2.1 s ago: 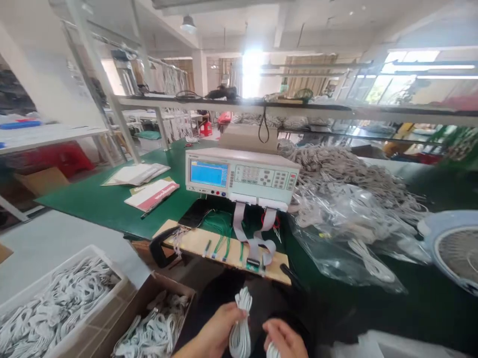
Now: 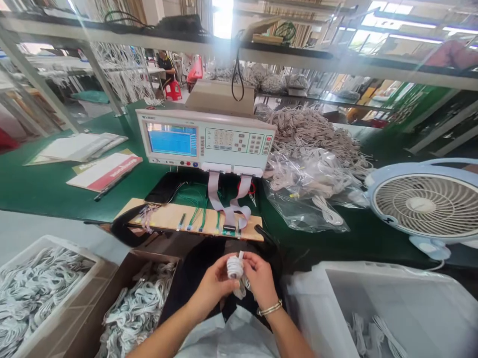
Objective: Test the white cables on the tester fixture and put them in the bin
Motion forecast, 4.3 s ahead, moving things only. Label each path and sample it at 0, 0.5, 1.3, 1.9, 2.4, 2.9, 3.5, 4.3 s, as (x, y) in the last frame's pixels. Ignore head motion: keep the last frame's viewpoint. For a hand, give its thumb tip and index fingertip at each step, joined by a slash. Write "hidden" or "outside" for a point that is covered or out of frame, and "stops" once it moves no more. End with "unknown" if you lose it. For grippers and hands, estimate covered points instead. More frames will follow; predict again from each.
coiled white cable: (235, 266) (239, 257) (235, 258) (235, 259) (234, 255) (233, 254) hidden hidden
coiled white cable: (245, 285) (250, 267) (248, 271) (249, 272) (247, 268) (244, 267) (207, 292) (226, 286)
left hand: (239, 280)/(236, 253) (232, 245)/(231, 251) (230, 238)/(228, 246) (230, 238)/(227, 246) (227, 230)/(233, 241) (226, 227)/(232, 239) (180, 302)/(180, 275) (230, 275)/(229, 259)
right hand: (241, 260)/(238, 256) (241, 245)/(239, 245) (242, 251)/(238, 245) (242, 252)/(237, 245) (240, 240)/(234, 239) (237, 240)/(233, 239) (198, 260)/(195, 265) (237, 274)/(232, 264)

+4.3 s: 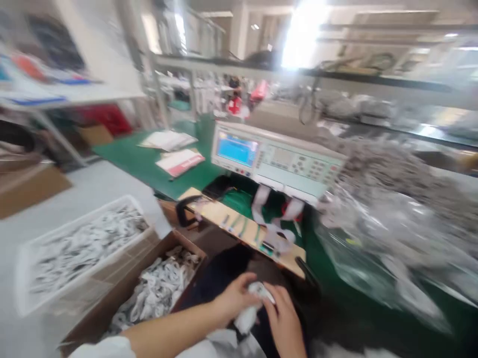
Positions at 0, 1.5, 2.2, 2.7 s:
coiled white cable: (252, 305) (265, 301) (273, 296) (273, 296)
left hand: (261, 295)/(259, 279) (265, 276)/(261, 274) (267, 264)/(263, 268) (267, 265)/(262, 269)

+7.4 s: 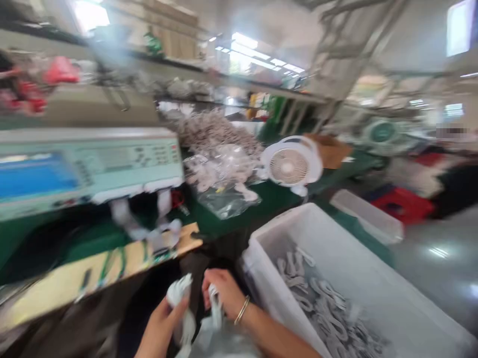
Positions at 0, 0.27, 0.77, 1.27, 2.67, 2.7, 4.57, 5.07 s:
coiled white cable: (181, 303) (176, 289) (185, 300) (194, 312) (170, 284) (171, 285) hidden hidden
left hand: (191, 294)/(190, 286) (185, 291)/(185, 277) unknown
right hand: (203, 276)/(202, 286) (185, 278)/(187, 271) (184, 304)/(187, 290) (188, 277)/(187, 282) (183, 263)/(179, 257) (184, 263)/(179, 256) unknown

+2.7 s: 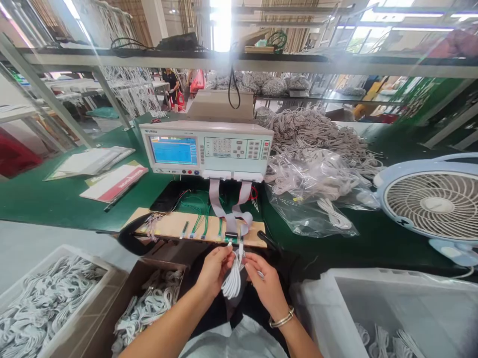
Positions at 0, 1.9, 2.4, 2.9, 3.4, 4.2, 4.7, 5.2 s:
coiled white cable: hidden hidden hidden (237, 294) (231, 276) (237, 293) (242, 274) (237, 267)

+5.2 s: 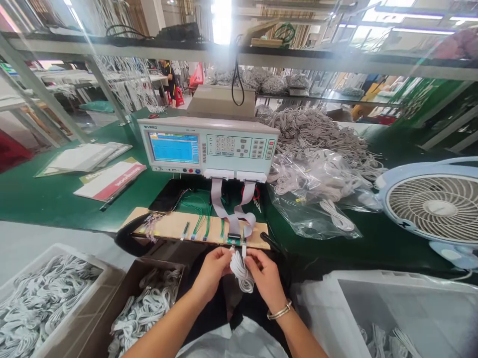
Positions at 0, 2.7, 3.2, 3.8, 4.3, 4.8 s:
coiled white cable: hidden hidden hidden (240, 297) (236, 286) (230, 291)
coiled white cable: hidden hidden outside (280, 297) (236, 313) (255, 312)

